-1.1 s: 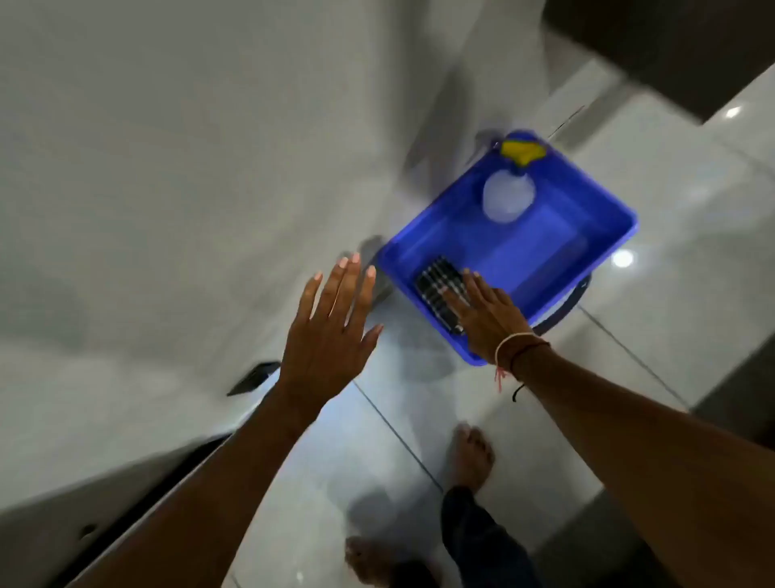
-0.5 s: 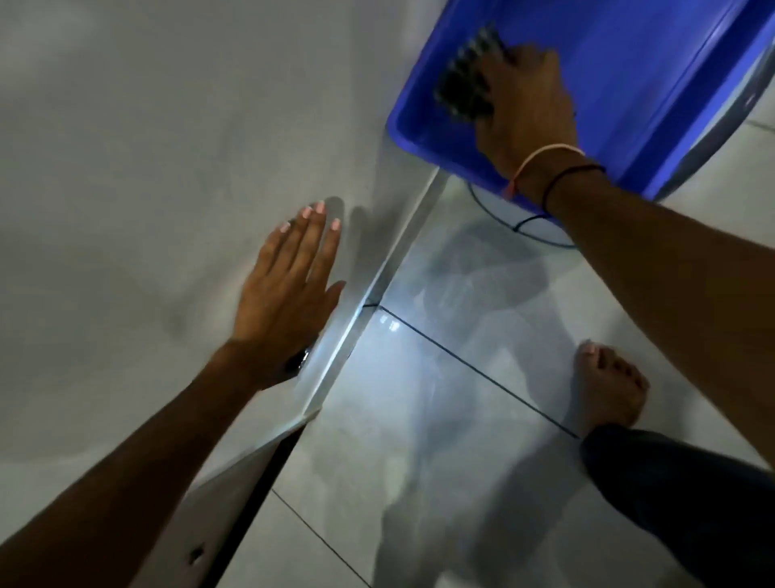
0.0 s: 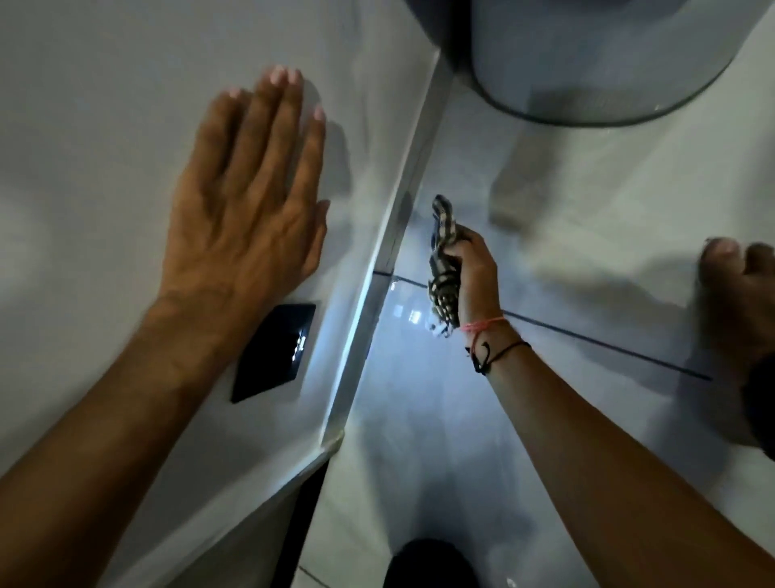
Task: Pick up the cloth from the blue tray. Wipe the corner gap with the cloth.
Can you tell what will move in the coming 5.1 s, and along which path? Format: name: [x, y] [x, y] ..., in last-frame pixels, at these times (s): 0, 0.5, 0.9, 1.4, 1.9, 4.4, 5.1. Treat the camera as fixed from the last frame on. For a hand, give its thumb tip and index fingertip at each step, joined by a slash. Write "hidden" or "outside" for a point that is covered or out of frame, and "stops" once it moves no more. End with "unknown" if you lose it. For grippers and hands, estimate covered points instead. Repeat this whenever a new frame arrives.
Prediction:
black and white checkered cloth: [443, 267] [373, 337] [372, 305] [349, 381] [349, 395] [409, 182] [431, 123]
left hand: [317, 180]/[301, 81] [325, 274]/[320, 208] [319, 275]/[318, 214] [320, 279]/[322, 213] [323, 270]/[329, 199] [357, 170]/[374, 101] [362, 178]/[377, 102]
right hand: [446, 244]/[442, 236] [352, 349]/[367, 332] [350, 309]/[392, 292] [322, 392]/[360, 359] [305, 426]/[351, 381] [381, 180]/[414, 159] [418, 88]/[440, 90]

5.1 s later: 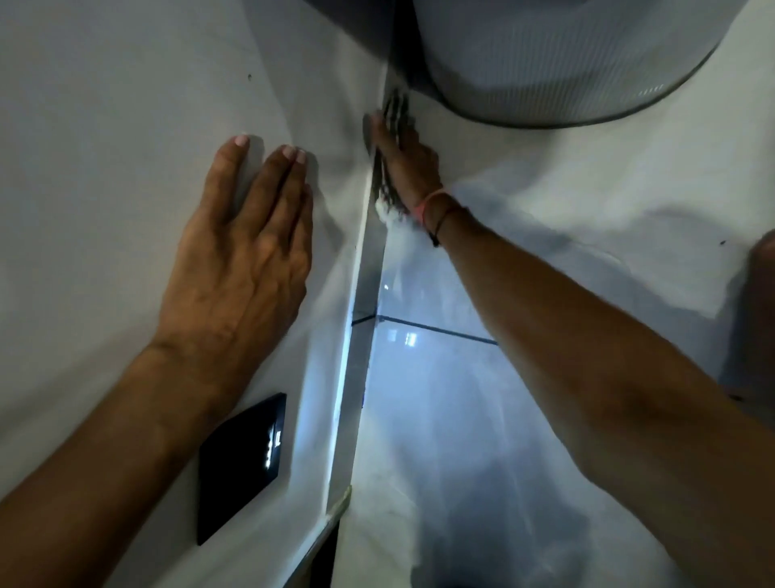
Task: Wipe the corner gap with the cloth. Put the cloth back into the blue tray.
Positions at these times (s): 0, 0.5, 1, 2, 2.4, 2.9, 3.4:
black and white checkered cloth: [391, 152] [366, 336] [359, 354] [359, 352] [338, 502] [350, 349] outside
left hand: [312, 253]/[315, 163] [311, 266]/[308, 178] [256, 303]/[248, 225] [290, 443]/[246, 370] [292, 441]/[239, 367] [289, 339]/[267, 278] outside
right hand: [370, 119]/[396, 112] [327, 341]/[367, 291] [327, 367]/[365, 317] [335, 365]/[373, 323] [318, 501]/[347, 455] [369, 329]/[321, 307] outside

